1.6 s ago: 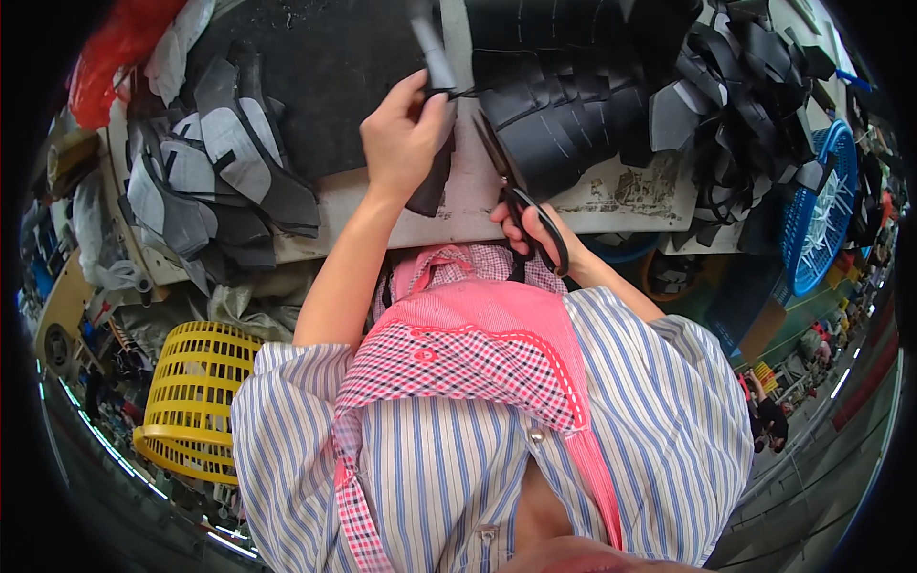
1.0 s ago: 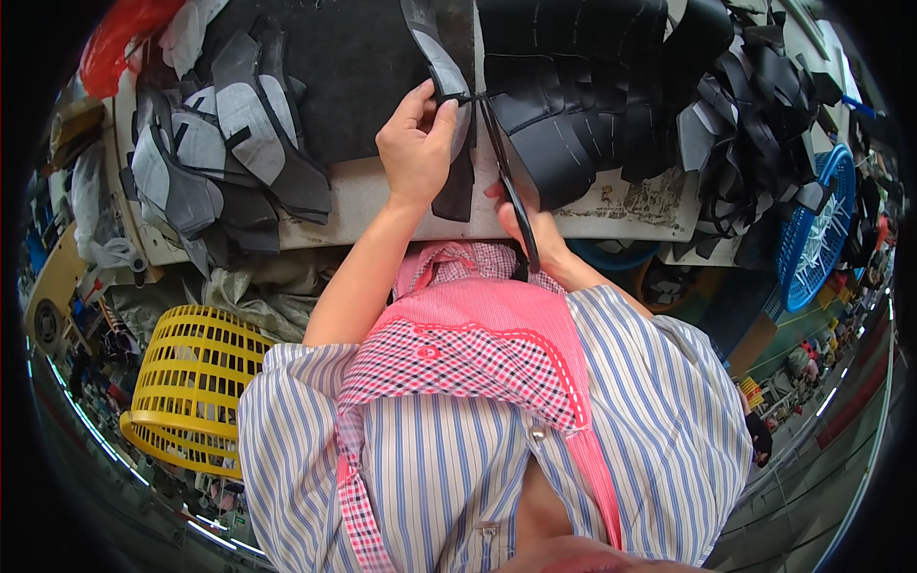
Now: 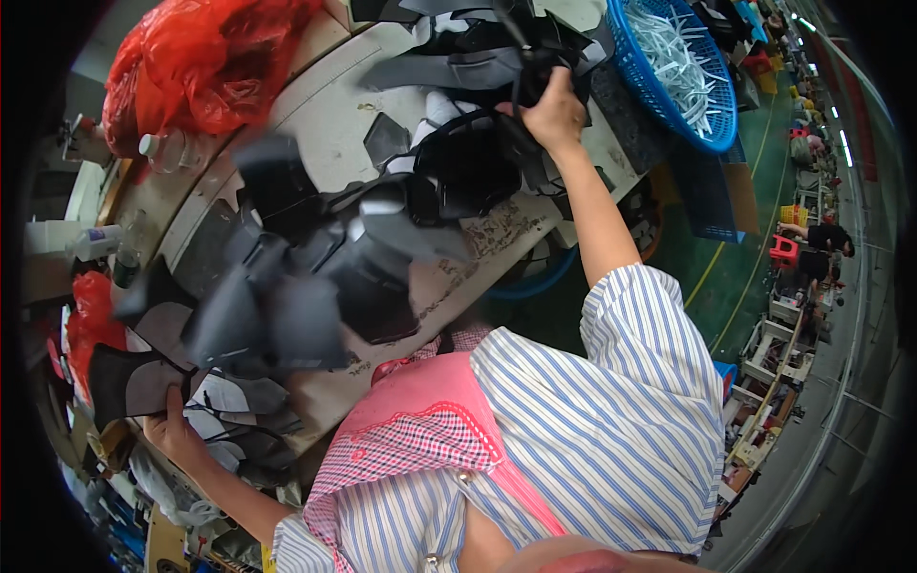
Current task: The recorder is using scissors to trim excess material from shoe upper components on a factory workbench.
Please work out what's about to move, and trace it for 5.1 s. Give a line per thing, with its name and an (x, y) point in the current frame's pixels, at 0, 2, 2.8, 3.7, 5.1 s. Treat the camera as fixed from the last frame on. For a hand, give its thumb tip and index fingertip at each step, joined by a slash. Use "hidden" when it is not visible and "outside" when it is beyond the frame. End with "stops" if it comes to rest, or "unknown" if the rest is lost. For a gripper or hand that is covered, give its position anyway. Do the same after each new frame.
black-handled scissors: (527, 57) outside (321, 372) (332, 354) (357, 308)
chain of linked black and grey shoe pieces: (380, 229) (353, 197) (303, 265) stops
grey and black shoe upper piece: hidden hidden (254, 361) (224, 373) (224, 373)
grey and black shoe upper piece: hidden hidden (256, 350) (248, 358) (205, 403)
left hand: (172, 380)/(160, 368) (258, 359)/(257, 360) (265, 372)/(251, 370) (287, 354)/(248, 344) (299, 300)/(256, 294)
right hand: (506, 108)/(554, 77) outside (325, 387)/(345, 388) (327, 369)/(349, 367) (359, 315)/(379, 328)

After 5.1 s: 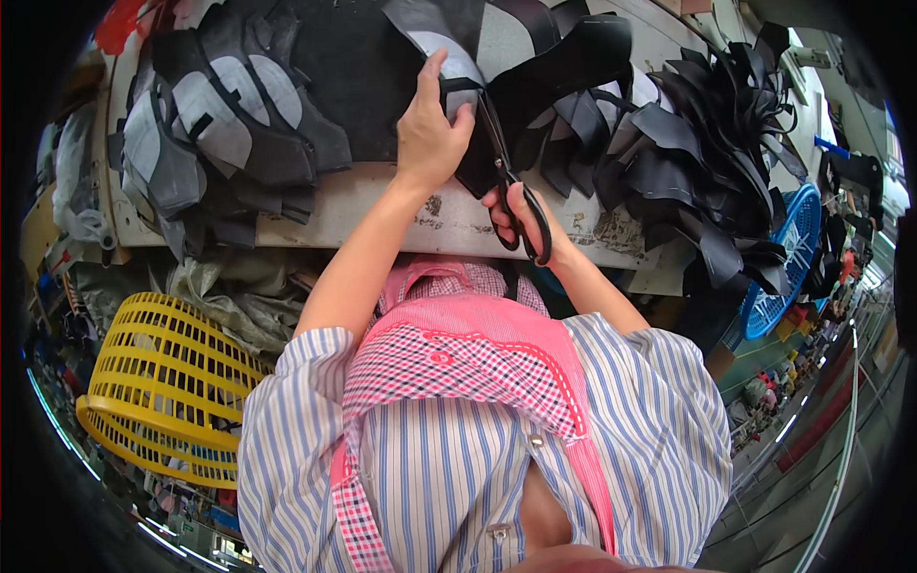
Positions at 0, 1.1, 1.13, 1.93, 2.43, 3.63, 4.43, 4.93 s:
black-handled scissors: (504, 172) (599, 101) (621, 109) (530, 229) (477, 193) (629, 125) (608, 199) (573, 174)
chain of linked black and grey shoe pieces: (659, 129) (691, 138) (696, 144) (676, 162) (653, 153) (677, 159) (667, 167) (667, 167)
grey and black shoe upper piece: (453, 74) (227, 98) (227, 98) (227, 98) (227, 98) hidden hidden hidden
grey and black shoe upper piece: hidden (508, 164) (499, 167) (464, 140) (429, 170) (246, 81) stops
grey and black shoe upper piece: hidden hidden hidden hidden hidden (569, 56) (531, 83) (535, 92)
left hand: (470, 108)/(438, 56) (507, 129)/(511, 114) (495, 142)/(504, 121) (463, 155)/(470, 112) (432, 163)/(404, 107) (534, 119)/(578, 99) (557, 153)/(559, 139) (534, 158)/(539, 154)
right hand: (511, 180)/(493, 205) (595, 138)/(616, 119) (607, 141)/(626, 122) (516, 268)/(523, 248) (464, 227)/(501, 212) (615, 131)/(602, 138) (564, 186)/(589, 188) (539, 185)/(577, 186)

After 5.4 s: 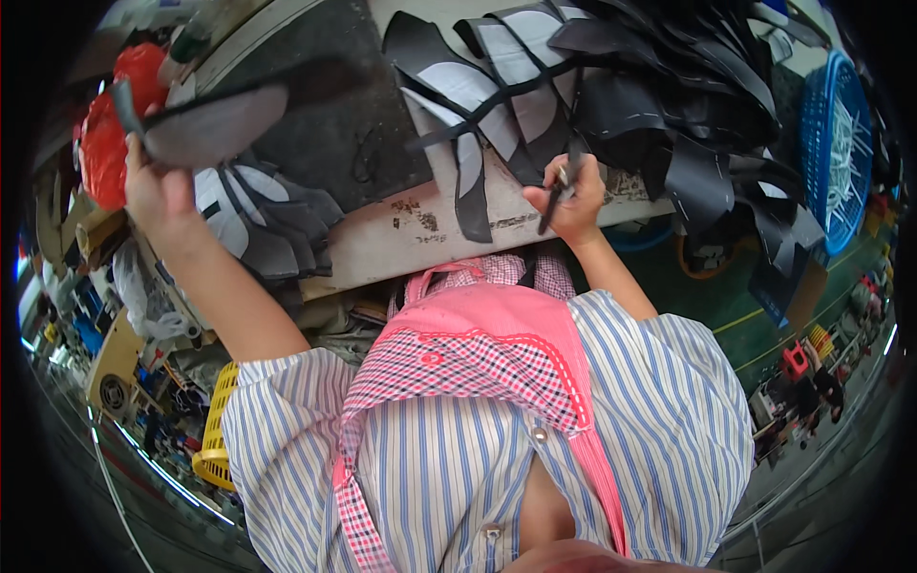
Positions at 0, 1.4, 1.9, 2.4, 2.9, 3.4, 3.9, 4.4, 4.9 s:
black-handled scissors: (565, 175) (523, 187) (545, 170) (524, 152) (540, 170) (557, 174) (623, 178) (685, 72) hidden
chain of linked black and grey shoe pieces: (630, 100) (630, 100) (630, 100) (630, 100) (647, 85) (651, 89) (566, 92) (587, 68) (646, 4)
grey and black shoe upper piece: (215, 122) (213, 226) (213, 226) (213, 226) (213, 226) (213, 226) (213, 226) hidden hidden
grey and black shoe upper piece: (461, 140) (438, 128) (278, 171) (278, 171) hidden hidden hidden hidden hidden
grey and black shoe upper piece: (480, 100) (480, 100) (480, 100) (440, 133) (291, 167) (291, 167) (291, 167) (291, 167) hidden
left hand: (136, 138)/(150, 115) (461, 139)/(413, 111) (382, 130)/(297, 114) (438, 118)/(388, 82) (503, 102)/(488, 101) (511, 82)/(518, 89) (384, 96)/(374, 95) (349, 93)/(339, 81) (231, 184)/(225, 175)
right hand: (526, 186)/(557, 166) (533, 208)/(528, 214) (540, 205)/(542, 205) (520, 192)/(538, 189) (560, 187)/(533, 200) (599, 218)/(563, 211) (615, 240)/(617, 177) (676, 77)/(706, 66) unknown

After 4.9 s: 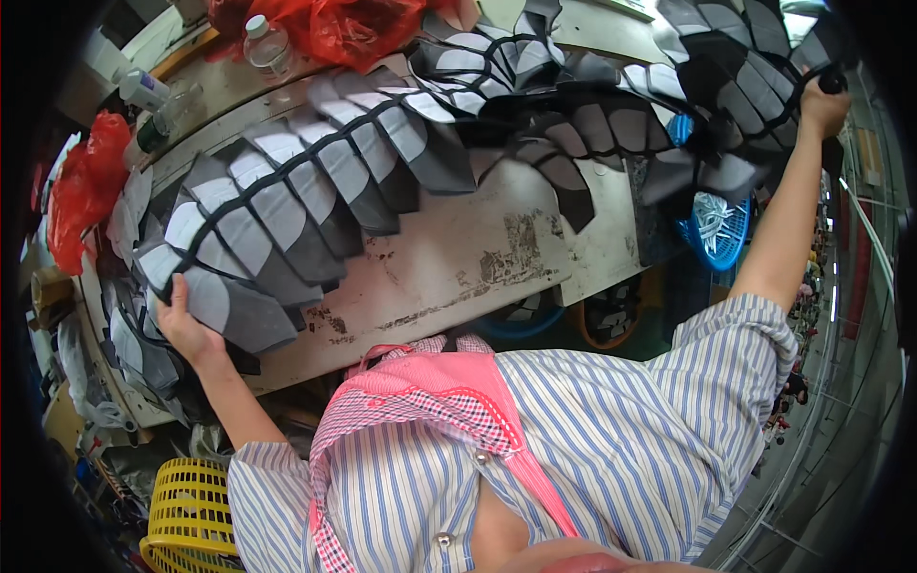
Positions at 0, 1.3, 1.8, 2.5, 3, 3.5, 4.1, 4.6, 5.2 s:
black-handled scissors: (828, 80) (309, 311) (320, 299) (348, 294) (327, 296) (342, 282) (332, 255) (363, 243) (426, 206)
chain of linked black and grey shoe pieces: (480, 122) (371, 143) stops
grey and black shoe upper piece: hidden (276, 258) (274, 260) (263, 264) (245, 267) (229, 271) hidden hidden hidden
grey and black shoe upper piece: hidden (266, 250) (266, 250) (266, 250) (246, 277) (191, 282) (194, 283) (194, 283) hidden
grey and black shoe upper piece: hidden (287, 225) (287, 225) (287, 225) (287, 225) (287, 225) (249, 255) (160, 312) (160, 312)
grey and black shoe upper piece: hidden (308, 201) (308, 201) (308, 201) (308, 201) (308, 201) (308, 201) (292, 208) (189, 290)
left hand: (184, 275)/(179, 267) (189, 309)/(169, 319) (270, 276)/(267, 281) (285, 272)/(256, 257) (268, 268)/(251, 259) (239, 271)/(188, 262) (262, 254)/(227, 230) (318, 215)/(270, 190) (363, 178)/(314, 155)
right hand: (802, 66)/(821, 81) (315, 335)/(335, 336) (332, 300)/(345, 328) (350, 313)/(371, 316) (318, 319)/(346, 306) (352, 302)/(365, 303) (340, 276)/(361, 285) (366, 254)/(381, 271) (433, 220)/(426, 241)

